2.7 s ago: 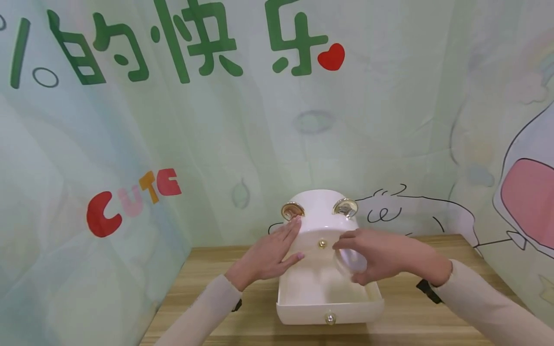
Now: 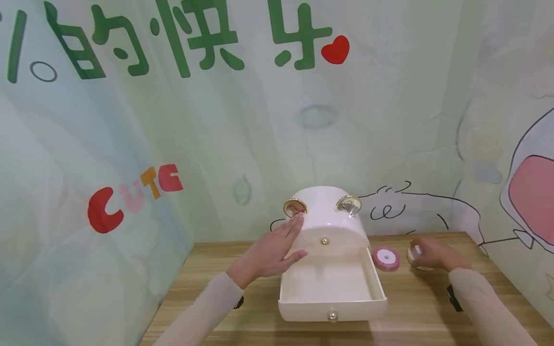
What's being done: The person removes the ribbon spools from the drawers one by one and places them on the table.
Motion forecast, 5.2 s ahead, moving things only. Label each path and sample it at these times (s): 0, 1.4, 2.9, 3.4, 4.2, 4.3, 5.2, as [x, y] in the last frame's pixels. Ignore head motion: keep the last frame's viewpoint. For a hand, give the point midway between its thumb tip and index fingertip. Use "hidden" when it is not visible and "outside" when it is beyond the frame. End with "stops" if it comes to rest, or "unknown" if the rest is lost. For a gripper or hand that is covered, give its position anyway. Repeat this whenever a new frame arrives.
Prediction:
right hand: [399, 253] [383, 243] [322, 330] [316, 332] [315, 329] [315, 328] [318, 300]

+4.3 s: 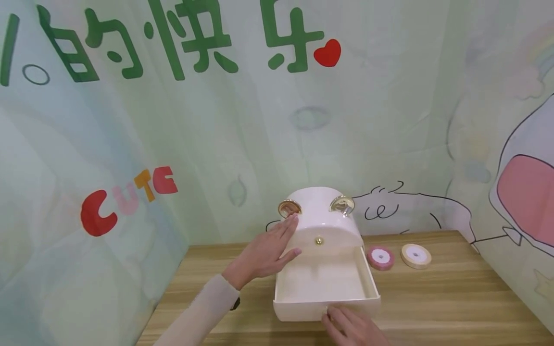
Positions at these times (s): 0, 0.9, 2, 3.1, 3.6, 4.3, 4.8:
white rectangular drawer with gold knob: [326, 289] [325, 281] [322, 264] [322, 259] stops
right hand: [310, 327] [313, 300] [306, 272] [306, 264] [307, 267] [313, 279] [312, 279]

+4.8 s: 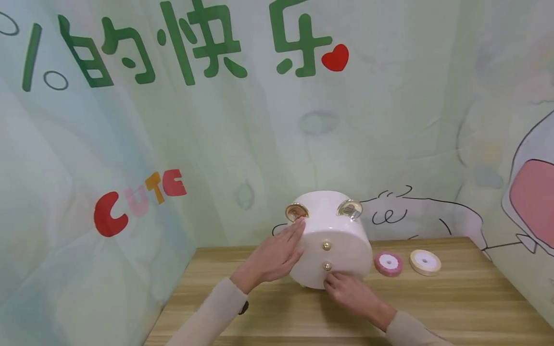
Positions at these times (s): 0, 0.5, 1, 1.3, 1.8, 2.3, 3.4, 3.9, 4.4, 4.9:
white curved drawer with gold knob: [328, 281] [328, 281] [327, 281] [328, 282] [328, 282] [329, 284] [331, 299] [334, 305] stops
right hand: [319, 283] [316, 282] [315, 281] [315, 282] [316, 284] [315, 284] [318, 313] [318, 327] [319, 339] [316, 337]

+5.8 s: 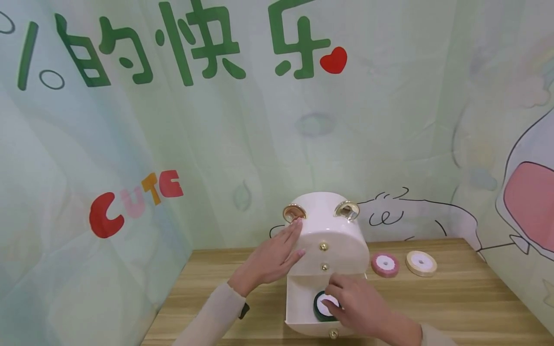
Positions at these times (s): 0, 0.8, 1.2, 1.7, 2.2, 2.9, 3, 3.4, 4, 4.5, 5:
dark green ribbon spool: [327, 307] [328, 306] [327, 307] [326, 308] [326, 307] [325, 308] [326, 308] [326, 307] [334, 300] [350, 293] [369, 283]
right hand: [314, 299] [311, 302] [313, 310] [313, 309] [312, 310] [313, 311] [313, 311] [312, 311] [317, 301] [331, 294] [350, 283]

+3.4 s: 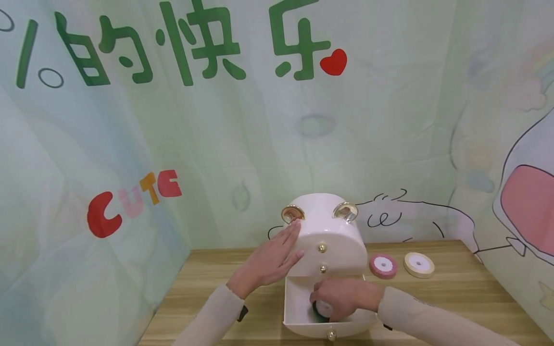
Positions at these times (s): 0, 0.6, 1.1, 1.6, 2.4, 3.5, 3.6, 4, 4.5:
dark green ribbon spool: [325, 308] [331, 301] [348, 294] [368, 284] [412, 260] [450, 255] [450, 256] [448, 261] [451, 263]
right hand: [311, 312] [315, 301] [329, 295] [348, 284] [393, 260] [430, 251] [430, 252] [430, 257] [434, 259]

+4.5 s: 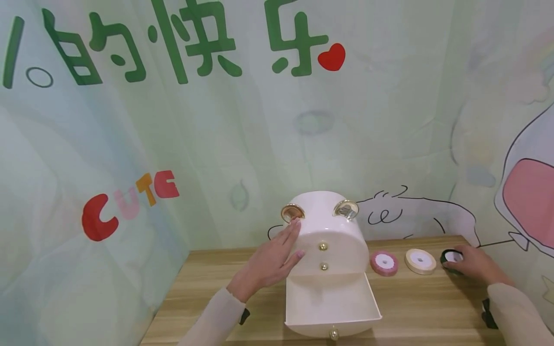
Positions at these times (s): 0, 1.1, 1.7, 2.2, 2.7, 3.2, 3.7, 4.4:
right hand: [435, 256] [419, 244] [388, 255] [360, 281] [331, 318] [320, 341] stops

